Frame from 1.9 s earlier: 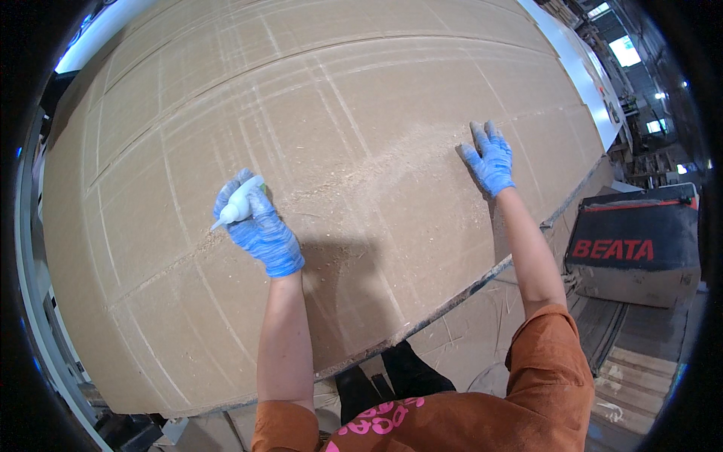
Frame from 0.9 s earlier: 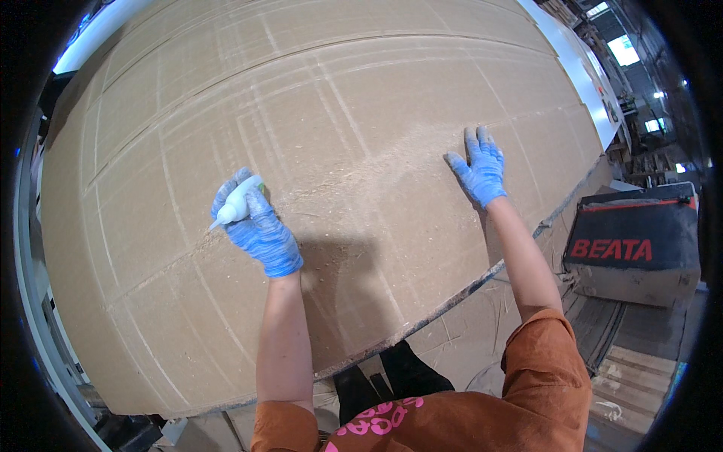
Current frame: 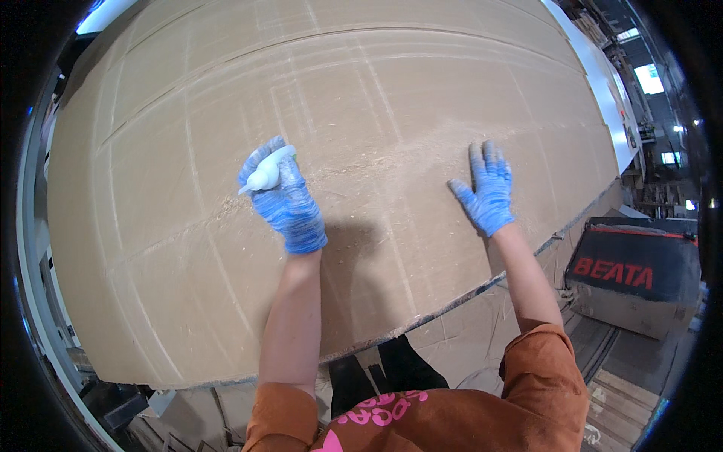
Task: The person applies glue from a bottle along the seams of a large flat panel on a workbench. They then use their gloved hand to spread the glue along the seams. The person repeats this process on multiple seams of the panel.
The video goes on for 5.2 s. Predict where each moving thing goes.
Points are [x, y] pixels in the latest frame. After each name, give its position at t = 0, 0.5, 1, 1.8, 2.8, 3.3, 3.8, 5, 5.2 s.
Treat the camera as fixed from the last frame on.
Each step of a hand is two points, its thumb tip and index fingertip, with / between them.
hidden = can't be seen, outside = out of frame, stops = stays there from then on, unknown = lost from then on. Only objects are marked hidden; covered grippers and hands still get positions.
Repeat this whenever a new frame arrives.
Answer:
small white glue bottle: [268, 171] [272, 168] [272, 168] [274, 167] [198, 312] [205, 296] [208, 285] [202, 269] [208, 271]
left hand: [288, 153]/[267, 148] [289, 152]/[269, 148] [291, 152]/[270, 147] [292, 150]/[272, 145] [209, 294]/[194, 292] [211, 286]/[198, 284] [213, 278]/[202, 275] [214, 266]/[199, 259] [219, 267]/[205, 260]
right hand: [450, 186]/[476, 147] [405, 195]/[426, 143] [400, 199]/[419, 146] [373, 301]/[366, 242] [393, 218]/[417, 169] [302, 326]/[279, 278] [423, 213]/[438, 176] [429, 382]/[434, 364] [514, 369]/[521, 352]

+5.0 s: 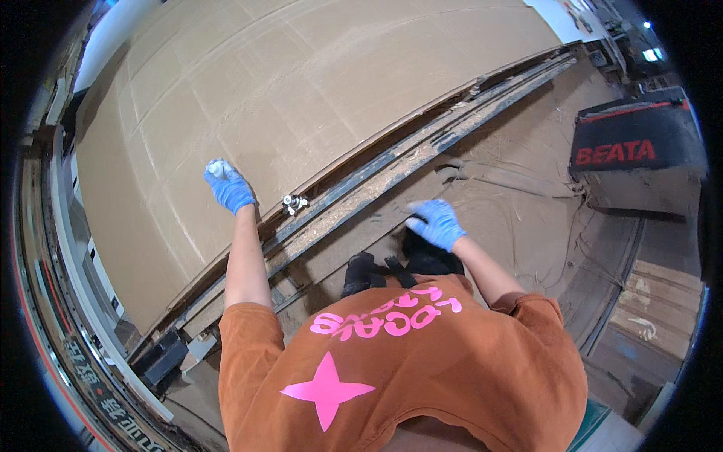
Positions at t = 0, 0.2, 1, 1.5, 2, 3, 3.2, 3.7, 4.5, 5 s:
small white glue bottle: [217, 168] [220, 168] [240, 135] [246, 94] stops
left hand: [224, 163]/[214, 163] [228, 162]/[218, 162] [247, 130]/[238, 128] [254, 82]/[243, 82] [249, 85]/[239, 87] [250, 85]/[246, 84] [252, 85]/[250, 83] [252, 86]/[241, 88] [250, 88]/[235, 93] [250, 87]/[240, 90]
right hand: [411, 222]/[412, 208] [480, 184]/[483, 170] [439, 84]/[435, 69] [360, 87]/[348, 57] [345, 77]/[336, 50] [358, 129]/[335, 97] [358, 121]/[340, 90] [373, 118]/[356, 87] [420, 56]/[428, 42] [340, 79]/[334, 52]

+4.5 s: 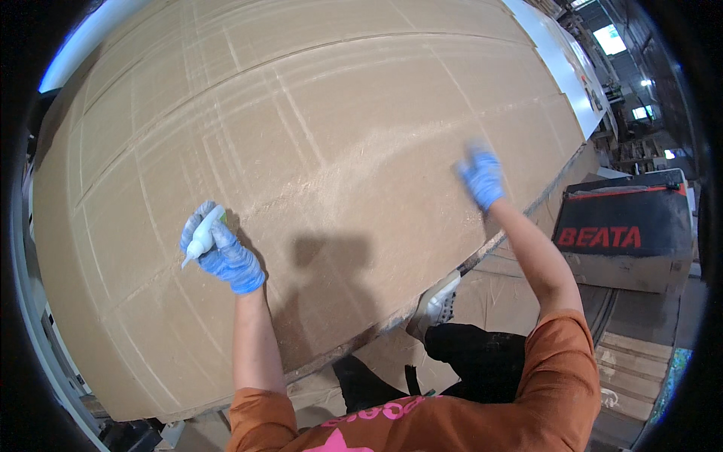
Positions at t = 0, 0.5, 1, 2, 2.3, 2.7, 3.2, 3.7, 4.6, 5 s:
small white glue bottle: [204, 234] [206, 233] [268, 215] [105, 329] [105, 327] [106, 326] [105, 326] [144, 302] [151, 283] [151, 280]
left hand: [217, 218]/[196, 216] [218, 218]/[203, 214] [272, 212]/[276, 203] [100, 318]/[95, 320] [101, 317]/[95, 319] [102, 316]/[97, 318] [102, 317]/[96, 318] [143, 315]/[137, 294] [127, 303]/[100, 300] [85, 320]/[80, 336]
right hand: [453, 169]/[466, 147] [351, 205]/[348, 155] [484, 142]/[489, 124] [216, 270]/[198, 218] [203, 274]/[183, 222] [230, 361]/[191, 318] [247, 392]/[207, 366] [159, 306]/[147, 278] [154, 294]/[153, 280] [156, 292]/[155, 277]

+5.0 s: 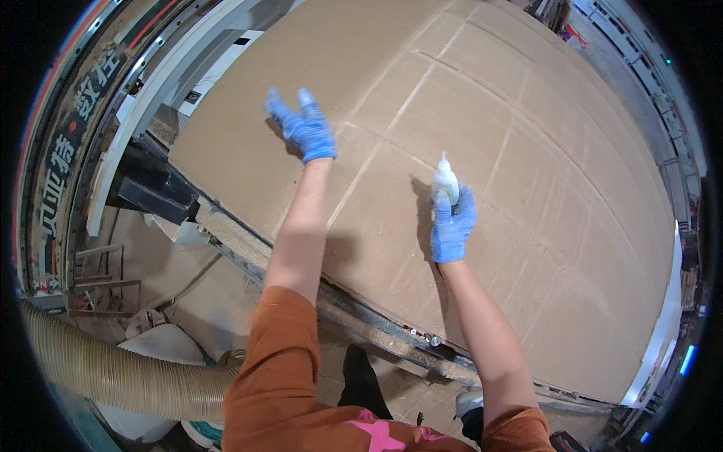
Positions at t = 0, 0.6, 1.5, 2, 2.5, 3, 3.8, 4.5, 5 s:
small white glue bottle: [445, 182] [429, 154] [378, 123] [377, 121] [383, 126] [384, 127] [397, 133] [397, 134] [408, 139]
left hand: [321, 94]/[284, 88] [321, 97]/[304, 82] [299, 97]/[280, 93] unknown
right hand: [439, 191]/[445, 184] [430, 168]/[435, 159] [381, 125]/[388, 115] [378, 123]/[385, 115] [385, 128]/[391, 120] [386, 129]/[393, 121] [399, 135]/[403, 127] [398, 135]/[403, 127] [407, 142]/[414, 136]

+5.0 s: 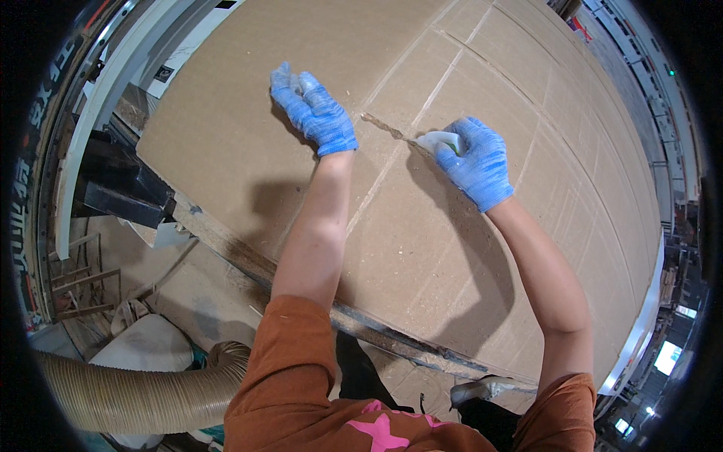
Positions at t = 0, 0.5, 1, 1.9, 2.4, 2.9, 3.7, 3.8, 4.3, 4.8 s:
small white glue bottle: [438, 142] [447, 150] [456, 155] [467, 166] [474, 170] [479, 176] [489, 182] [486, 182] [489, 186] [493, 192]
right hand: [438, 146]/[444, 138] [446, 152]/[453, 145] [454, 157]/[461, 152] [465, 168]/[471, 162] [472, 173]/[478, 165] [480, 180]/[487, 175] [491, 187]/[496, 182] [490, 185]/[495, 181] [492, 190]/[497, 186] [495, 195]/[500, 190]

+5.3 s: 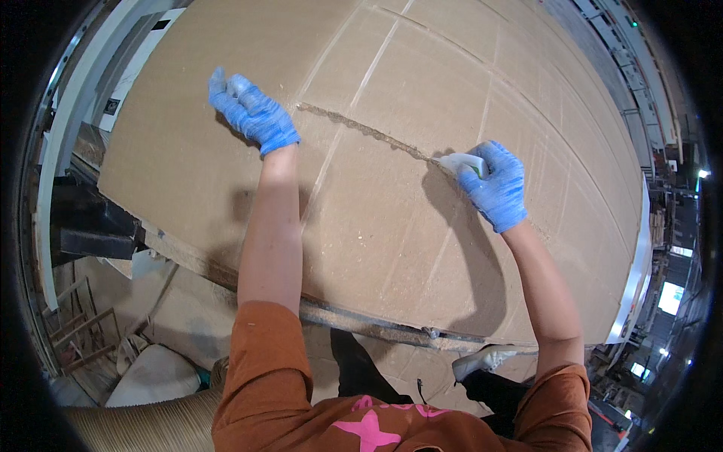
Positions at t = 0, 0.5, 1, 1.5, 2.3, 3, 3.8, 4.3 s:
small white glue bottle: [462, 165] [475, 175] [477, 176] [481, 177] [499, 191] [497, 191] [519, 198] [519, 200]
left hand: [237, 79]/[221, 72] [239, 78]/[223, 72] [238, 77]/[223, 70] [237, 76]/[222, 69] [233, 79]/[221, 68] [229, 83]/[215, 74] [260, 85]/[235, 68] [451, 145]/[441, 122]
right hand: [462, 168]/[468, 162] [477, 178]/[482, 171] [480, 180]/[483, 175] [485, 182]/[487, 177] [504, 195]/[506, 191] [498, 194]/[503, 191] [519, 202]/[524, 199] [521, 205]/[520, 203]

